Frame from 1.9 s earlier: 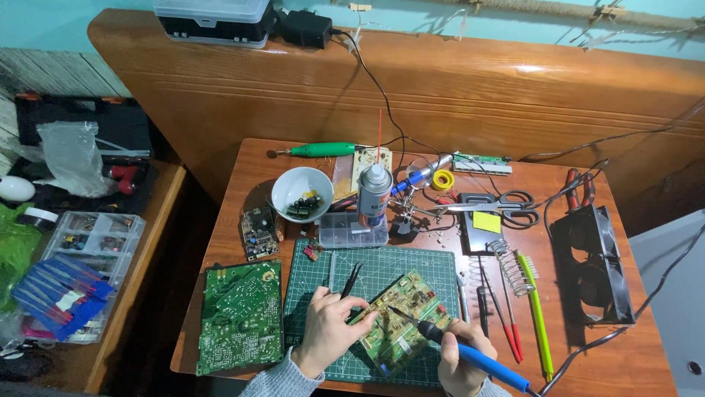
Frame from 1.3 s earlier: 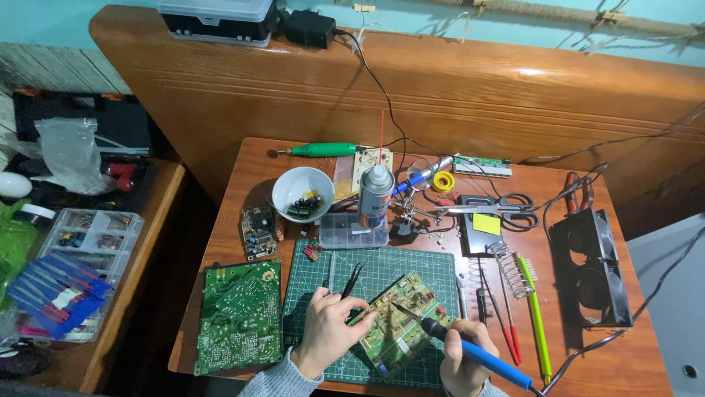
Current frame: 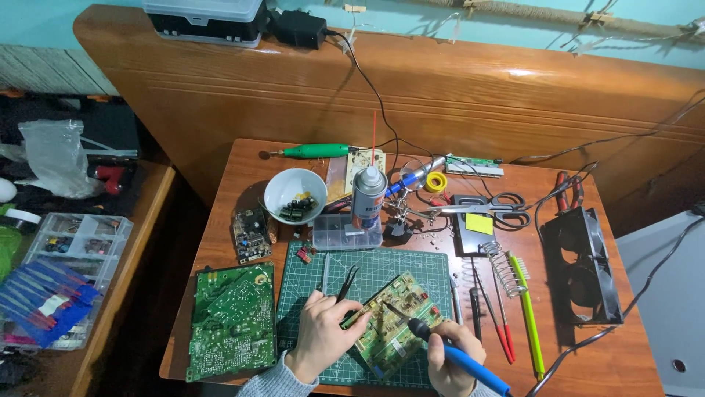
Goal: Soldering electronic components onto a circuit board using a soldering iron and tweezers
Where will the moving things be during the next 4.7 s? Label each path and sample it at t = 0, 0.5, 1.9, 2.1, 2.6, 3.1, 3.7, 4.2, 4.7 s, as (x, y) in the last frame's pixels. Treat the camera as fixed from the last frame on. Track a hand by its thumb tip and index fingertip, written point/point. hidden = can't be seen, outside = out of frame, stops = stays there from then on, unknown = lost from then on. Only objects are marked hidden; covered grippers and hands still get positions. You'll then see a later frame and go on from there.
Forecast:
blue-handled soldering iron: (446, 347) (438, 356) (438, 357) (436, 354) (440, 356) (438, 354) (441, 356) (445, 356) (430, 353)
right hand: (435, 334)/(433, 333) (428, 340)/(426, 337) (430, 342)/(427, 340) (425, 340)/(423, 339) (430, 341)/(428, 341) (426, 338)/(426, 338) (430, 339)/(428, 339) (439, 344)/(437, 344) (419, 341)/(417, 341)

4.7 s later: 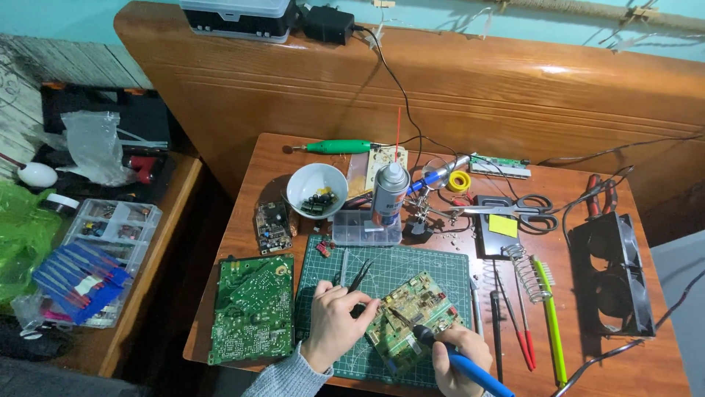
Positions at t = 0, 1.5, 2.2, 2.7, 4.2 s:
right hand: (437, 340)/(435, 340) (442, 335)/(441, 332) (442, 334)/(441, 334) (445, 343)/(441, 345) (438, 346)/(437, 355)

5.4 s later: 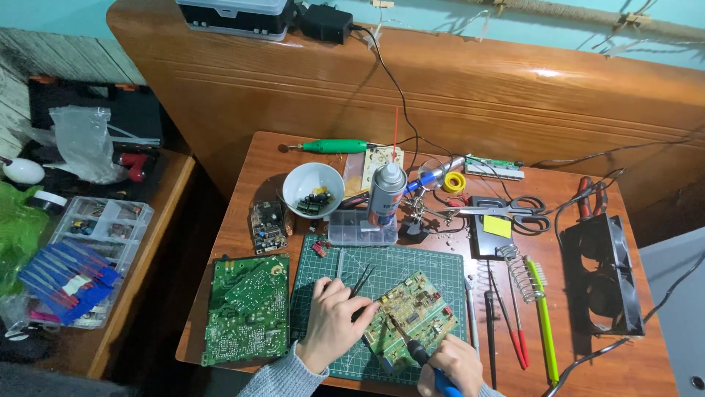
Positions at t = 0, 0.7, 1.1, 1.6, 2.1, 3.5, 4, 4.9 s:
blue-handled soldering iron: (430, 365) (458, 352) (459, 347) (461, 342) (464, 327) (470, 334) (469, 348) (469, 354)
right hand: (427, 355)/(431, 366) (449, 336)/(449, 340) (452, 332)/(450, 335) (453, 327)/(452, 333) (461, 313)/(459, 325) (468, 319)/(465, 328) (465, 333)/(461, 335) (463, 338)/(460, 340)

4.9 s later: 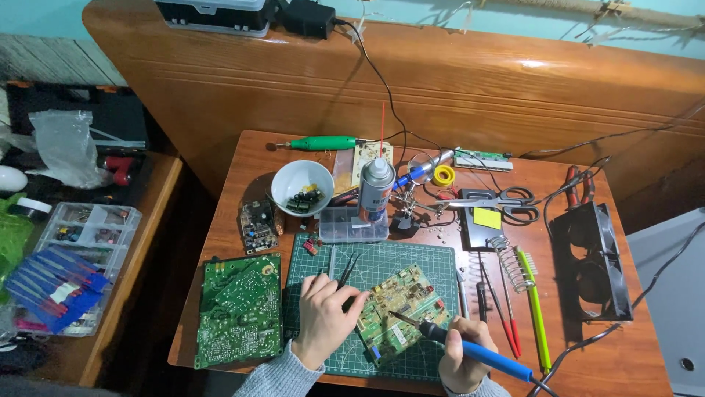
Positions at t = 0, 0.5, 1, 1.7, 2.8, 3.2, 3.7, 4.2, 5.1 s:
blue-handled soldering iron: (460, 345) (454, 349) (447, 349) (442, 349) stops
black curved tweezers: (344, 278) (346, 283) (349, 281) (356, 286) (355, 281) stops
left hand: (369, 293)/(358, 293) (379, 313)/(358, 295) (370, 305)/(362, 294) (379, 365)/(369, 285) (380, 352)/(367, 283) stops
right hand: (455, 330)/(452, 332) (446, 332)/(446, 337) (439, 334)/(440, 340) (431, 335)/(430, 335) (427, 338)/(426, 340) (432, 340)/(430, 336) (434, 338)/(433, 336) (431, 337)/(430, 337) (429, 337)/(427, 338)

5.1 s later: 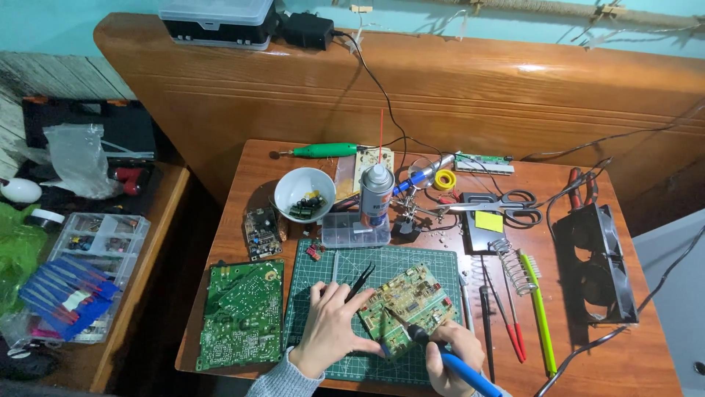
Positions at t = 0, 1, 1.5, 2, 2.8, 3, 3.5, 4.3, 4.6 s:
right hand: (430, 342)/(429, 343) (434, 342)/(432, 344) (434, 343)/(433, 344) (430, 345)/(430, 349) (430, 347)/(431, 350) (429, 344)/(428, 347) (425, 344)/(424, 347) (445, 337)/(445, 342) (444, 337)/(443, 340)

